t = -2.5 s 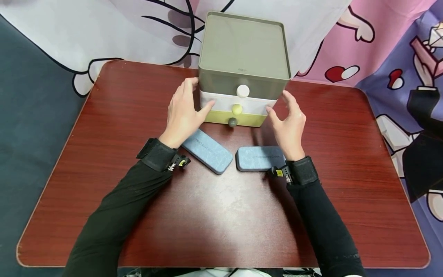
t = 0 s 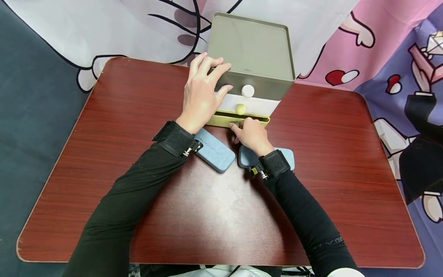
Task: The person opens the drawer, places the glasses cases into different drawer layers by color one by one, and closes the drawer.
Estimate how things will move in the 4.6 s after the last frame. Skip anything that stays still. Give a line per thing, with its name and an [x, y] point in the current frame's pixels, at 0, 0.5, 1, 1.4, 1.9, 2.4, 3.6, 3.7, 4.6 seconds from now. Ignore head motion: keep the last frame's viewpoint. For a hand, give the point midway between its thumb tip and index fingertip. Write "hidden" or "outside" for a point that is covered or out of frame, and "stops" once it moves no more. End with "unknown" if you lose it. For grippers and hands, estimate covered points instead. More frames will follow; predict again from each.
yellow-green drawer with dark knob: [237, 119] [237, 121] [237, 122] [237, 123] [236, 125] [236, 127] [236, 131] [236, 131] [236, 135]
light blue glasses case: [267, 158] [267, 158] [267, 158] [267, 158] [268, 159] [269, 160] [273, 162] [273, 162] [278, 167]
light blue glasses case: [210, 150] [210, 150] [210, 150] [210, 150] [210, 151] [209, 153] [208, 161] [208, 162] [206, 169]
right hand: [228, 133] [229, 137] [231, 139] [231, 140] [231, 144] [231, 148] [231, 157] [231, 158] [232, 165]

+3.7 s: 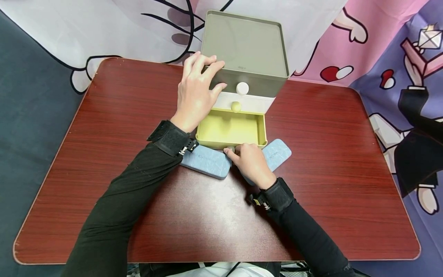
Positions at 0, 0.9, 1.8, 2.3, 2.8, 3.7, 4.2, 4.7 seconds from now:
yellow-green drawer with dark knob: [231, 129] [232, 133] [232, 138] stops
light blue glasses case: [269, 159] [274, 164] [276, 172] stops
light blue glasses case: [204, 161] [202, 167] [199, 177] stops
right hand: [227, 156] [228, 163] [227, 174] [227, 176] [226, 177] [253, 181] [259, 174] [266, 173]

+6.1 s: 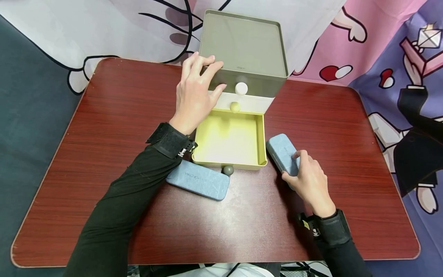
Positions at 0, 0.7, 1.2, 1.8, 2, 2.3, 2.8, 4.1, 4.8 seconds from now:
light blue glasses case: [286, 158] [287, 151] [273, 147] [248, 136] [244, 135] [239, 135] [234, 133] [228, 131] [228, 131]
right hand: [284, 166] [288, 164] [276, 159] [253, 151] [249, 149] [243, 148] [238, 145] [228, 138] [229, 138]

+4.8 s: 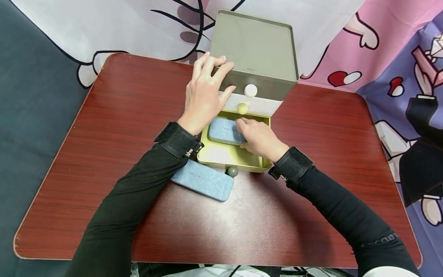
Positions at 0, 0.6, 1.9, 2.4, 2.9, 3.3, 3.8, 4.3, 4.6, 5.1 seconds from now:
light blue glasses case: [235, 132] [236, 132] [236, 129] [236, 125] stops
right hand: [236, 139] [235, 139] [224, 148] [224, 142] [224, 137] [226, 134] [223, 137] [210, 158] [206, 171] [203, 183]

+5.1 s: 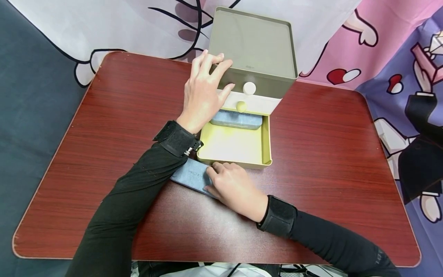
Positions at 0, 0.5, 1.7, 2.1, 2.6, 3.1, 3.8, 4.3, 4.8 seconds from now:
light blue glasses case: [201, 178] [200, 179] [201, 183] [208, 179] [218, 174] [224, 172] [230, 163] [233, 153] [235, 146]
right hand: [201, 182] [194, 185] [199, 190] [206, 185] [216, 179] [221, 177] [228, 168] [231, 159] [233, 152]

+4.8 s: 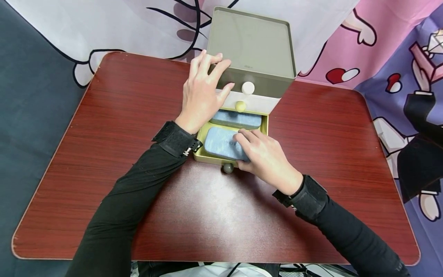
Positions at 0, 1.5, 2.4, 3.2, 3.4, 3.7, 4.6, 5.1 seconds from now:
right hand: [232, 152] [227, 144] [227, 143] [227, 143] [229, 144] [238, 152] [250, 164] [254, 161]

